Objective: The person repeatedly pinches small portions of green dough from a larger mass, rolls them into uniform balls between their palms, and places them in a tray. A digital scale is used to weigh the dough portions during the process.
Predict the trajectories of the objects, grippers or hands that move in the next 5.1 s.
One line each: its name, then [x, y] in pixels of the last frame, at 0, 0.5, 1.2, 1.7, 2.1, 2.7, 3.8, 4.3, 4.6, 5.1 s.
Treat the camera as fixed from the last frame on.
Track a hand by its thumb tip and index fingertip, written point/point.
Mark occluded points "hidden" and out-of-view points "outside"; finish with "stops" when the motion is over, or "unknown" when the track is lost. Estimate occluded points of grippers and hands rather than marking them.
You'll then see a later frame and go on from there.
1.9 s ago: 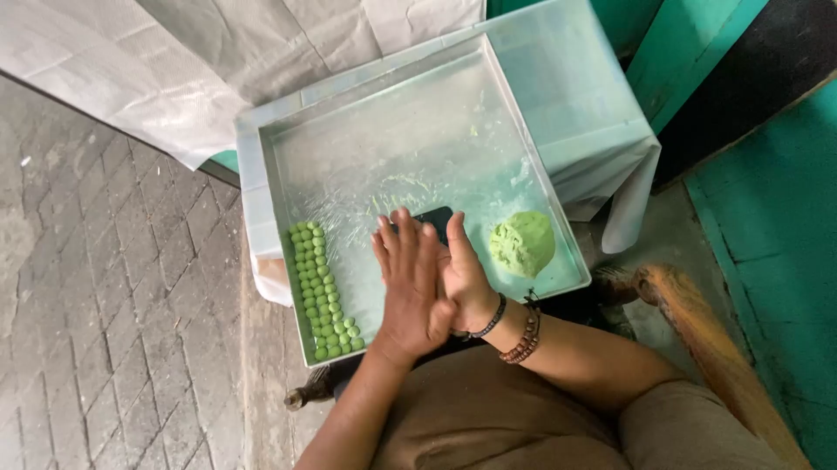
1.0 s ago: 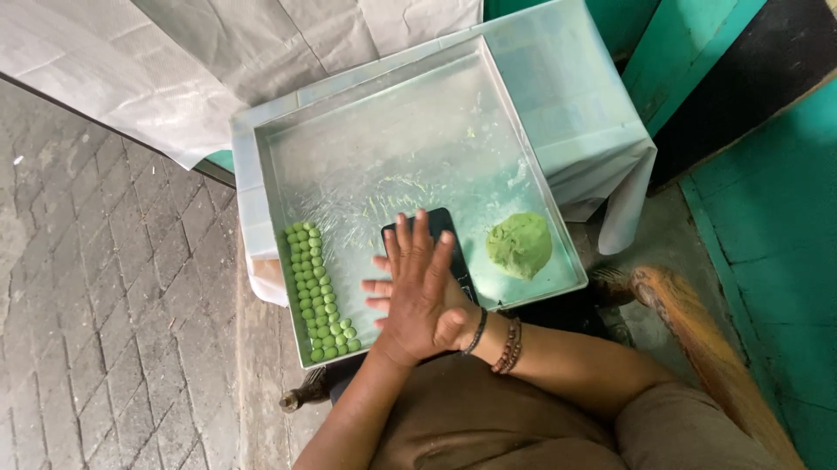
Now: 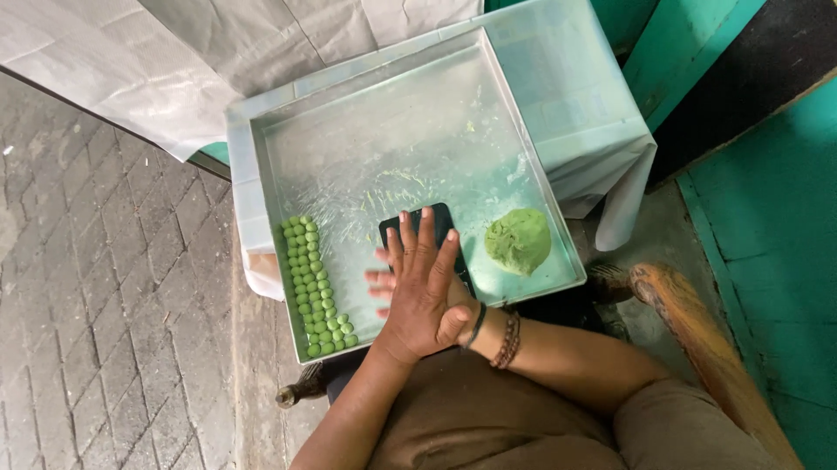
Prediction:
left hand: [475, 320]/[455, 231] [457, 304]/[433, 224] [453, 297]/[427, 217] [458, 305]/[436, 226] [448, 296]/[420, 220] [453, 288]/[426, 222] [452, 286]/[427, 221] [446, 281]/[432, 226] [449, 283]/[427, 223] [444, 286]/[426, 223]
right hand: [451, 215]/[385, 216] [455, 204]/[393, 205] [440, 211]/[381, 217] [442, 215]/[383, 225] [433, 218]/[381, 229] [429, 217]/[384, 231] [435, 221]/[387, 231] stops

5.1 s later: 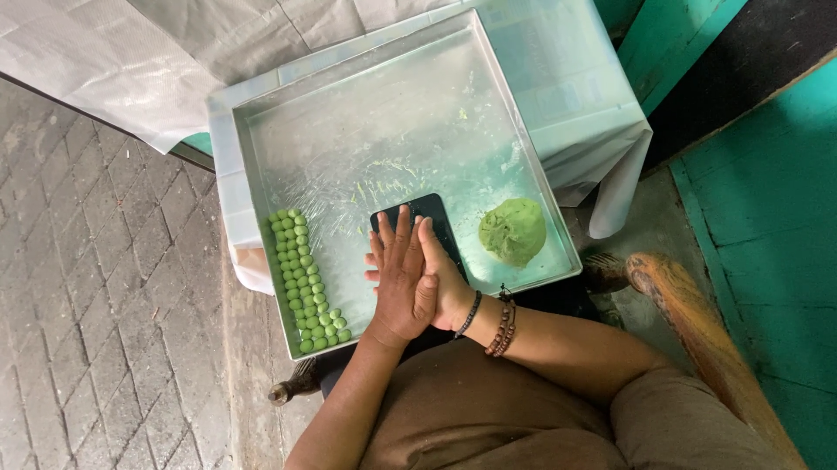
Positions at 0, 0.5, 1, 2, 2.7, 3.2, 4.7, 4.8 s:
left hand: [436, 280]/[418, 215] [436, 283]/[419, 218] [431, 274]/[417, 214] [426, 262]/[416, 210] [429, 267]/[428, 224] [427, 265]/[427, 222] [428, 272]/[402, 211] [416, 266]/[392, 210]
right hand: [427, 216]/[375, 230] [417, 213]/[371, 226] [413, 213]/[369, 229] [401, 218]/[368, 231] [394, 229]/[377, 238] [395, 226]/[376, 238] [411, 214]/[354, 230] [420, 208]/[361, 226]

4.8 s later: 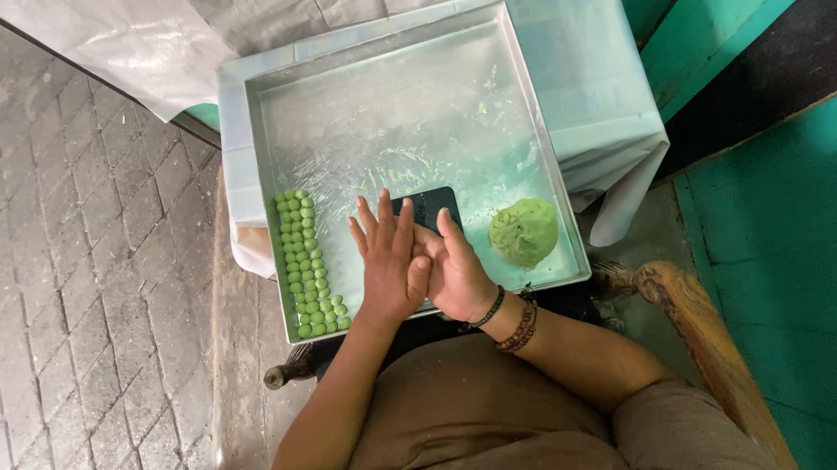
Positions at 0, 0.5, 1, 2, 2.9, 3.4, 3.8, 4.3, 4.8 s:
small green dough ball: hidden hidden hidden hidden hidden hidden [343, 244] [341, 295] [336, 289]
left hand: [430, 258]/[408, 200] [459, 281]/[442, 210] [449, 270]/[425, 201] [444, 279]/[420, 203] [387, 252]/[354, 189] [342, 247]/[315, 202] [420, 321]/[425, 309] [430, 322]/[432, 324] [419, 310]/[423, 316]
right hand: [442, 200]/[378, 213] [438, 204]/[377, 216] [433, 203]/[366, 221] [419, 201]/[358, 212] [388, 195]/[326, 222] [358, 272]/[349, 266] [344, 254]/[339, 240] [345, 294]/[343, 294] [389, 233]/[385, 226]

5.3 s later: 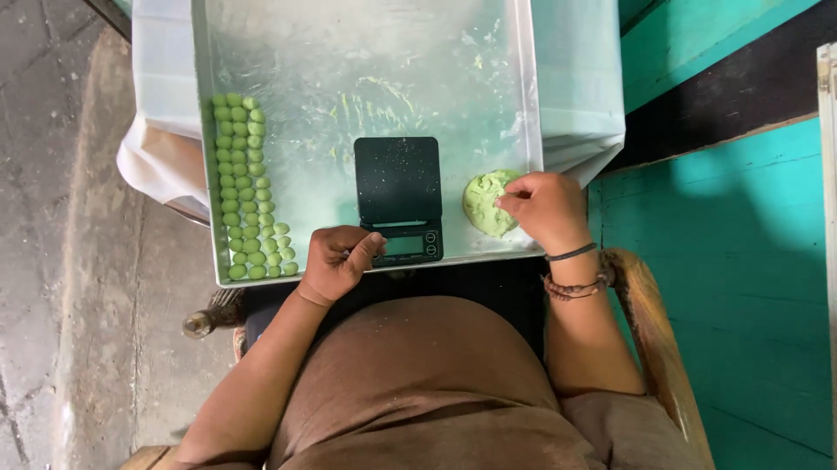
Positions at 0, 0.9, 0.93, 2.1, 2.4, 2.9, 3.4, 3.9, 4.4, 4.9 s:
small green dough piece: hidden [501, 212] [501, 213] [404, 197] [405, 193] [407, 187] hidden hidden hidden hidden
left hand: [379, 232]/[385, 249] [380, 229]/[385, 248] [379, 229]/[385, 248] [382, 230]/[386, 247] [383, 230]/[388, 250] [373, 220]/[382, 240] [352, 149]/[374, 126] [482, 236]/[489, 145] [465, 243]/[459, 116] [466, 241]/[457, 119]
right hand: [498, 197]/[505, 188] [496, 217]/[496, 205] [498, 216]/[496, 206] [409, 188]/[406, 198] [419, 178]/[415, 169] [409, 188]/[409, 186] [363, 190]/[352, 188] [461, 153]/[418, 108] [460, 160]/[378, 135] [473, 147]/[377, 126]

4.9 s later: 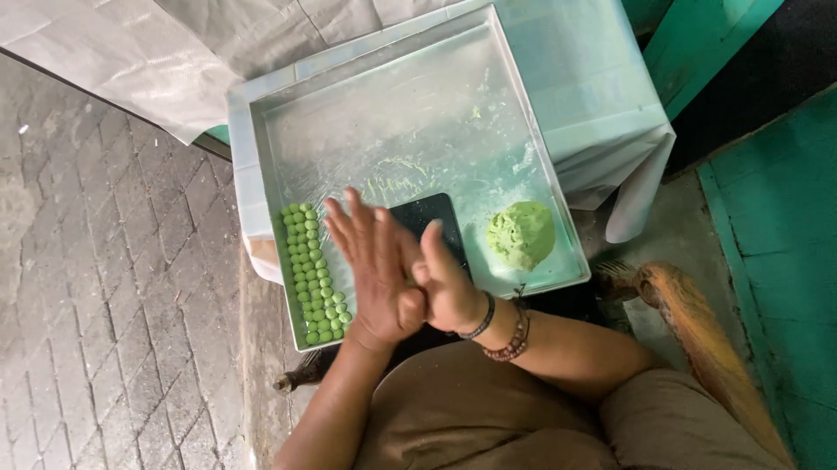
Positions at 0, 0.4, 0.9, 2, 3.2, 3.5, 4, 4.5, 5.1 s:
left hand: [415, 300]/[385, 202] [429, 301]/[399, 207] [469, 339]/[456, 232] [457, 328]/[436, 222] [455, 310]/[433, 217] [434, 298]/[413, 212] [439, 281]/[413, 208] [434, 273]/[412, 209] [436, 270]/[413, 212]
right hand: [421, 214]/[350, 216] [437, 203]/[348, 203] [419, 215]/[369, 209] [433, 205]/[359, 204] [431, 202]/[365, 204] [424, 202]/[364, 209] [427, 207]/[371, 215] [417, 207]/[368, 217] [418, 210]/[374, 219]

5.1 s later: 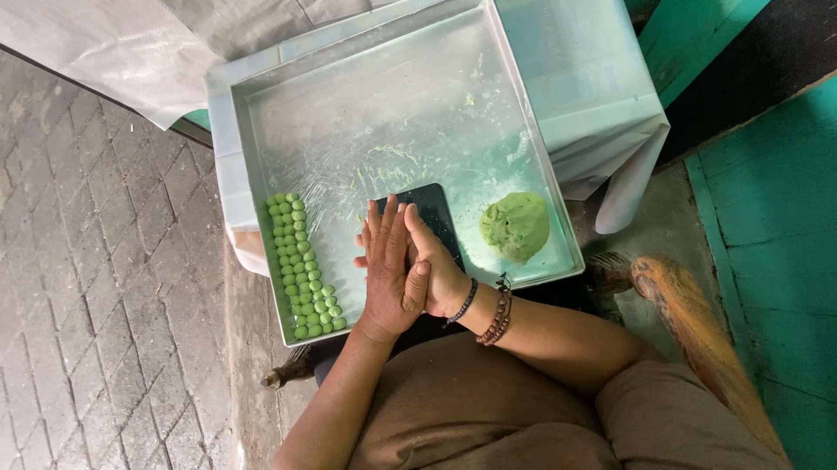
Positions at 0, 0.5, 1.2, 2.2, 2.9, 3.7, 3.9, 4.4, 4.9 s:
left hand: [428, 265]/[404, 205] [424, 266]/[403, 208] [424, 281]/[394, 204] [433, 291]/[406, 206] [419, 283]/[390, 204] [421, 281]/[390, 203] [437, 288]/[409, 207] [418, 277]/[389, 203] [419, 276]/[389, 202]

